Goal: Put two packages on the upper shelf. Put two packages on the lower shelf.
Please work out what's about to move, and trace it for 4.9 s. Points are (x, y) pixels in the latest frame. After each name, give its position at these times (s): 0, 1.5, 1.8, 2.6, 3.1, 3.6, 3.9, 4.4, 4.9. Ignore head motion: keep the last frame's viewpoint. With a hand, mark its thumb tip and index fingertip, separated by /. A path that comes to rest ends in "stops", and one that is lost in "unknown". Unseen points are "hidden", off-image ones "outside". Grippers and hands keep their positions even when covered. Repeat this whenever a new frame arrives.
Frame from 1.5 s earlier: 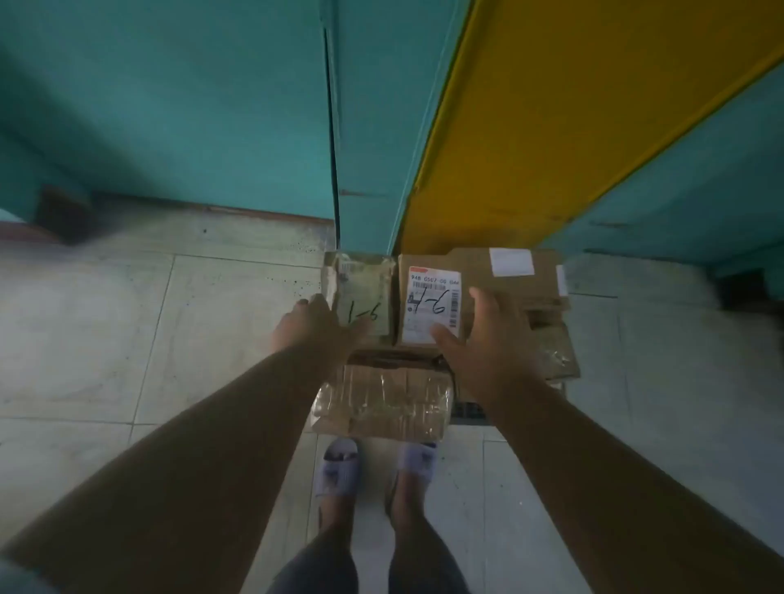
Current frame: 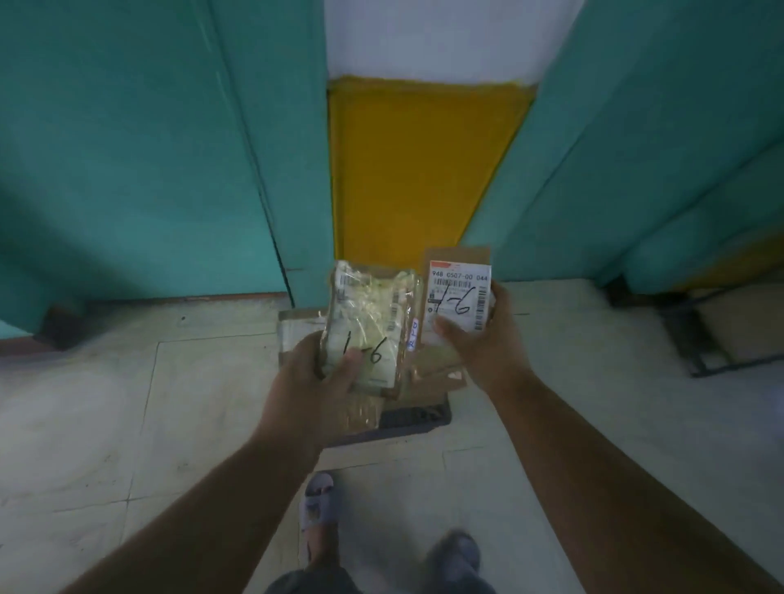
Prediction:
small tape-wrapped parcel with yellowish label marked 1-6: (369, 327) outside outside outside outside outside outside hidden hidden
cardboard box with white label marked 1-6: (457, 295) outside outside outside outside outside outside outside hidden
left hand: (354, 347)/(355, 341) outside outside outside outside outside outside outside outside
right hand: (436, 325)/(471, 288) outside outside outside outside outside outside outside outside

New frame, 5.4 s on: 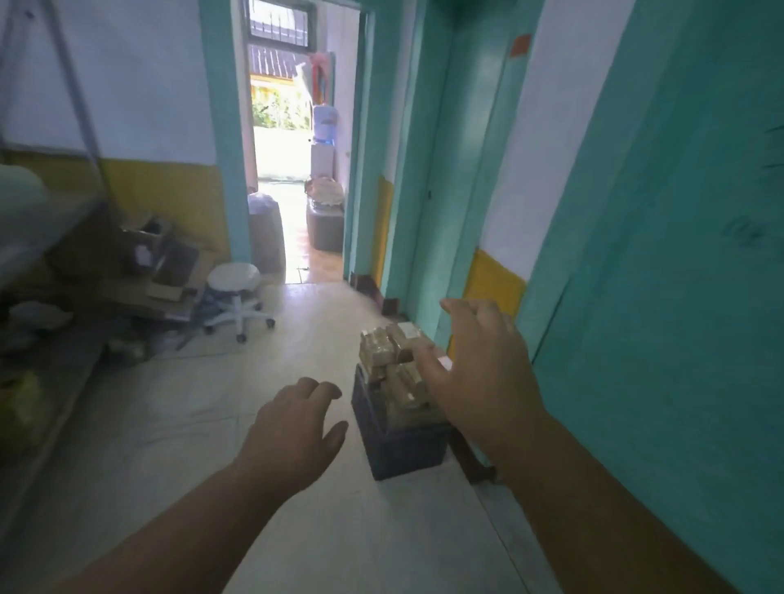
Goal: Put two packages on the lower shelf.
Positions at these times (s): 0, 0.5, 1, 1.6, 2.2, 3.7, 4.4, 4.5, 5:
small tape-wrapped box marked 1-7: hidden hidden (412, 372) (412, 372) (414, 372) (412, 316) (404, 341) (406, 347) (404, 350)
left hand: (349, 417)/(342, 385) (312, 297)/(310, 285) (375, 277)/(378, 271) (392, 297)/(397, 299) (399, 355)/(406, 355) (404, 297)/(405, 307) (405, 328)/(406, 333) (406, 336)/(408, 338) (406, 338)/(407, 344)
right hand: (421, 339)/(443, 307) (345, 248)/(361, 233) (400, 237)/(414, 230) (412, 278)/(428, 279) (411, 360)/(425, 363) (414, 303)/(420, 311) (430, 371)/(447, 371) (428, 376)/(447, 375) (431, 380)/(446, 373)

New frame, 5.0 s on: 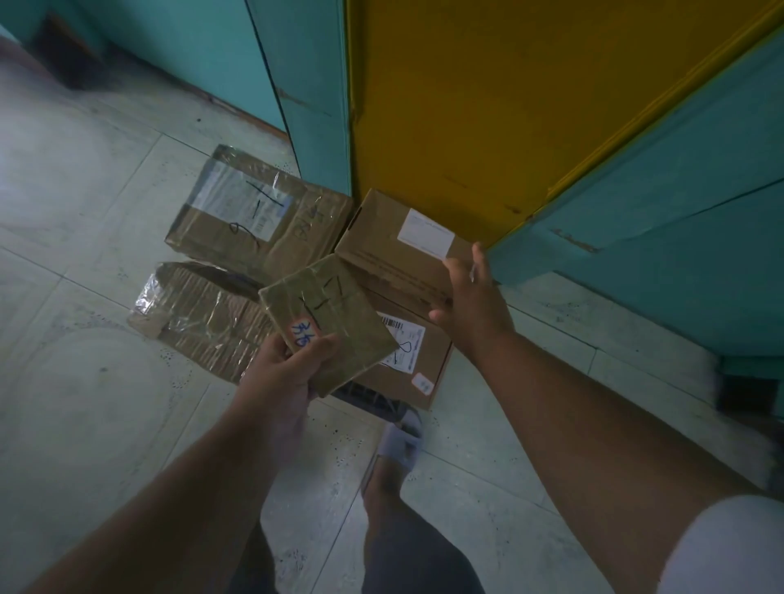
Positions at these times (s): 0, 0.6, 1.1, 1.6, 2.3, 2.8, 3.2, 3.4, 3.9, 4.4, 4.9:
small tape-wrapped box marked 1-7: (328, 323) (321, 328) (366, 407) hidden hidden hidden outside outside outside outside outside
flat printed cardboard box with barcode sticker: (410, 247) (427, 210) hidden hidden hidden hidden hidden hidden hidden hidden outside
left hand: (339, 343)/(334, 322) (329, 354)/(326, 325) (353, 575)/(370, 452) unknown
right hand: (433, 311)/(447, 260) (486, 275)/(497, 247) unknown

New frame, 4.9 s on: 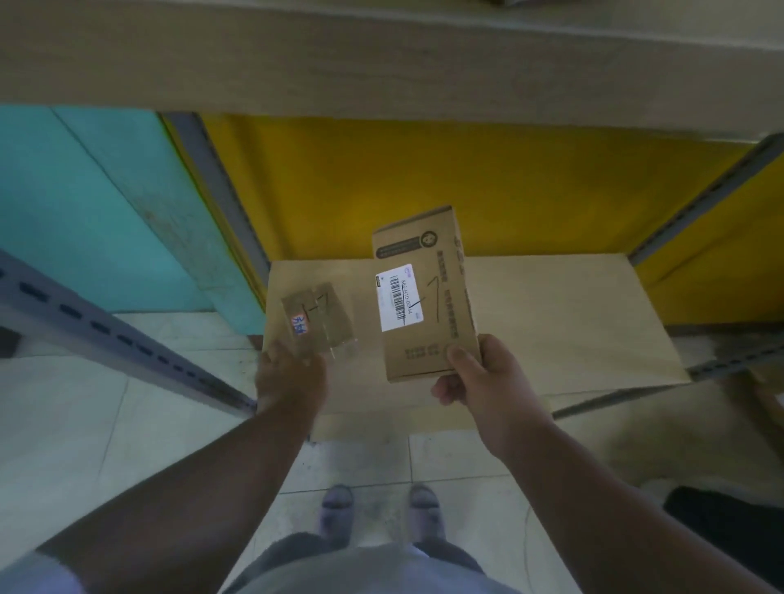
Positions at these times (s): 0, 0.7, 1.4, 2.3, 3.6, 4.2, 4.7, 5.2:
flat printed cardboard box with barcode sticker: (424, 294) (388, 326) (384, 340) stops
left hand: (314, 358)/(285, 348) (349, 448)/(334, 425) (282, 574)/(257, 537) outside outside outside outside outside
right hand: (452, 351)/(448, 351) (405, 362)/(412, 355) (326, 526)/(325, 458) unknown

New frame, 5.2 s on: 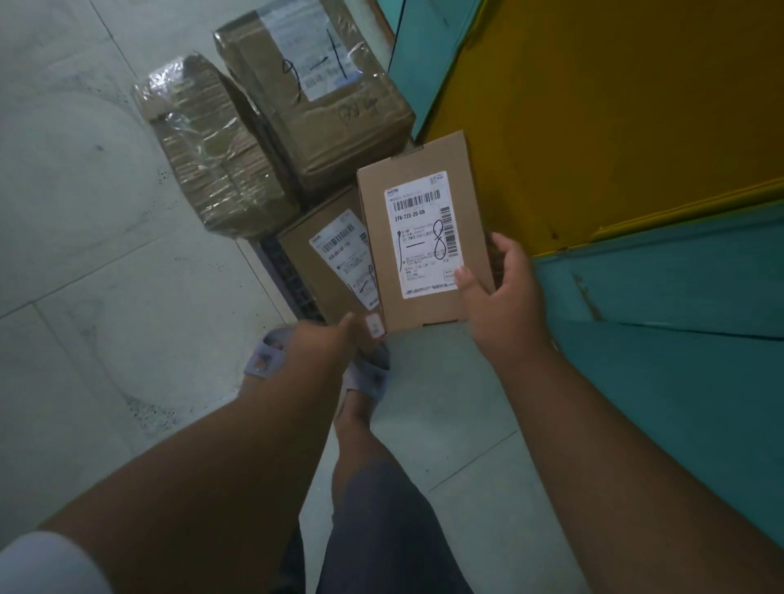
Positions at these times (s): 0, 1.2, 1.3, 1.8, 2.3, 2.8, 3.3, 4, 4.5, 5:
flat box marked 1-8 with small corner sticker: (343, 263) (465, 587) outside outside outside outside outside outside outside outside
flat box with white label marked 1-8: (425, 234) outside hidden hidden hidden hidden outside outside outside outside
left hand: (366, 310)/(345, 331) outside outside outside outside outside outside outside outside outside

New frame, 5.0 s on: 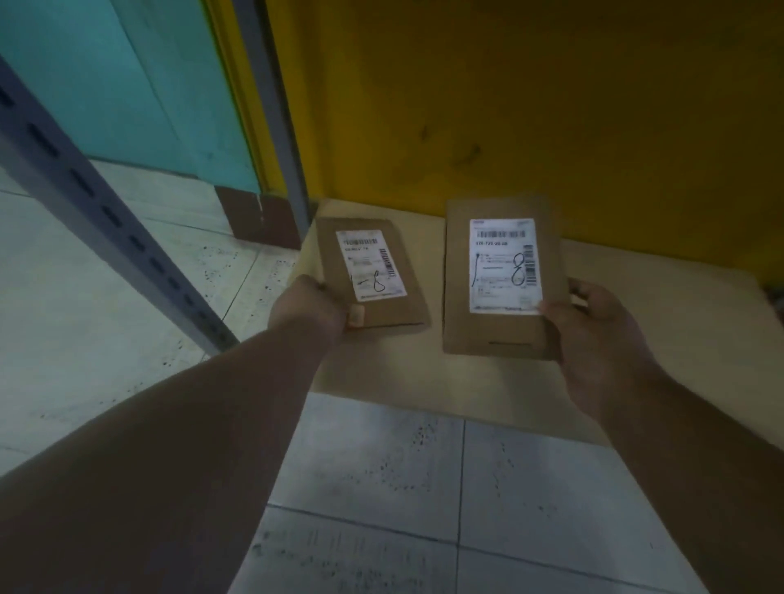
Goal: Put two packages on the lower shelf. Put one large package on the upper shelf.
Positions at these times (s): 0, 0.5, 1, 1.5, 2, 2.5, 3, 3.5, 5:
flat box with white label marked 1-8: (503, 276) (491, 296) (469, 298) (469, 298) (469, 298) hidden hidden hidden hidden
left hand: (344, 297)/(320, 290) (373, 331)/(364, 319) (388, 411)/(382, 388) outside unknown
right hand: (535, 304)/(544, 280) (525, 311)/(537, 295) (449, 344)/(462, 319) outside/(43, 467) unknown

